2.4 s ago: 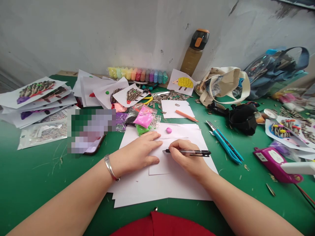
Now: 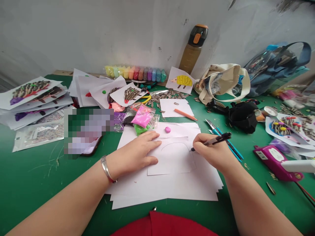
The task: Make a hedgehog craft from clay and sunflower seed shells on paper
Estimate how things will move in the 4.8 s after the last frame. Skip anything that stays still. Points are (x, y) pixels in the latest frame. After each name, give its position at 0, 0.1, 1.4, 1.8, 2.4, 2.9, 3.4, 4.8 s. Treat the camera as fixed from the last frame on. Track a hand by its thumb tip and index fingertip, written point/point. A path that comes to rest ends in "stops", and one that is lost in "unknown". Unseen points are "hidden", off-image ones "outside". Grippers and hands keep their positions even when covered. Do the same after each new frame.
black pen: (210, 142) (215, 144) (195, 155) (204, 145) (208, 139) (209, 138) (208, 143) (199, 166)
right hand: (198, 145)/(198, 150) (193, 142)/(192, 146) (181, 157)/(179, 162) (192, 152)/(192, 156) (197, 146)/(198, 150) (196, 144)/(199, 149) (189, 139)/(183, 143) (185, 163)/(183, 169)

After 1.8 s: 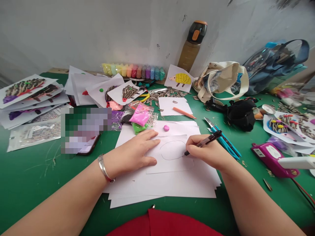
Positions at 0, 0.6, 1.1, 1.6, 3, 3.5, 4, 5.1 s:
black pen: (202, 143) (207, 137) (208, 136) (206, 141) (198, 164) (199, 162) (209, 157) (208, 156)
right hand: (190, 150)/(190, 154) (195, 144)/(197, 148) (195, 142)/(197, 147) (187, 137)/(181, 141) (183, 162)/(181, 167) (184, 157)/(182, 162) (192, 155)/(192, 161) (193, 157)/(193, 162)

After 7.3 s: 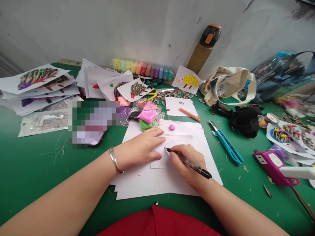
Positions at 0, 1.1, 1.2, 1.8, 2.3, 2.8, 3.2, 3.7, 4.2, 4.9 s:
black pen: (188, 162) (183, 167) (184, 167) (191, 165) (205, 153) (206, 134) (203, 137) (212, 138) stops
small piece of pink clay: (172, 128) (172, 128) (172, 128) (172, 128) (172, 128) (172, 128) (172, 128) (169, 126) (170, 131) (164, 131)
left hand: (161, 155)/(167, 144) (163, 155)/(165, 149) (164, 156)/(166, 149) (161, 159)/(168, 145) (161, 159)/(166, 146) (159, 158)/(166, 141) (156, 158)/(165, 140) (160, 138)/(165, 138) (172, 131)/(175, 129) (169, 127)/(166, 136)
right hand: (173, 153)/(170, 153) (168, 159)/(165, 159) (169, 158)/(165, 159) (177, 157)/(173, 162) (185, 145)/(182, 146) (212, 137)/(198, 127) (213, 137)/(197, 125) (173, 127)/(170, 129) (174, 133)/(167, 122) (179, 133)/(178, 124)

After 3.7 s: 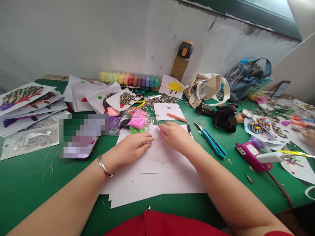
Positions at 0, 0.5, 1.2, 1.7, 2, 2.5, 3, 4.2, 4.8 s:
small piece of pink clay: (159, 132) (157, 137) (152, 137) (155, 140) (157, 143) (160, 146) (157, 148) (160, 143) (161, 144)
left hand: (150, 144)/(155, 143) (157, 136)/(162, 134) (155, 133)/(155, 141) (163, 141)/(161, 152) (164, 143)/(164, 147) (162, 143)/(163, 147) (162, 142)/(163, 149) stops
right hand: (162, 132)/(160, 134) (160, 138)/(153, 128) (166, 137)/(164, 129) (157, 146)/(154, 147) (157, 148)/(150, 143) (157, 149)/(149, 143) (159, 142)/(153, 144) (159, 142)/(159, 148) (159, 143)/(161, 150)

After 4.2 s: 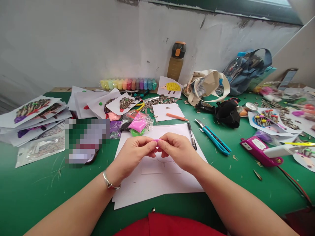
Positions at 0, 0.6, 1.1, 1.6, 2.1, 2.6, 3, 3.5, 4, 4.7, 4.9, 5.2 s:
small piece of pink clay: (157, 143) (158, 144) (158, 147) (160, 141) (159, 142) (158, 146) (158, 148) (157, 142) (158, 144) (157, 145) (155, 146) (158, 149)
left hand: (160, 141)/(161, 148) (159, 140)/(159, 149) (160, 142)/(160, 151) (160, 141)/(158, 150) (159, 141)/(156, 150) (160, 144)/(156, 154) (159, 144)/(156, 155) (160, 145)/(158, 149) (162, 146)/(160, 144) (161, 146)/(159, 150) (160, 146)/(157, 153) (161, 148)/(157, 157)

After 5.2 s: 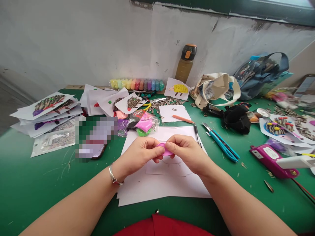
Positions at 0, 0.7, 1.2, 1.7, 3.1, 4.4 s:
small piece of pink clay: (165, 149) (165, 143) (165, 145) (165, 146) (165, 142) (166, 145)
left hand: (168, 148)/(163, 157) (167, 142)/(164, 150) (165, 142)/(164, 146) (165, 142)/(162, 148) (167, 145)/(167, 138) (165, 140)/(164, 137)
right hand: (165, 144)/(168, 151) (164, 144)/(163, 132) (164, 145)/(163, 133) (167, 140)/(166, 146) (164, 146)/(165, 149) (169, 140)/(171, 146)

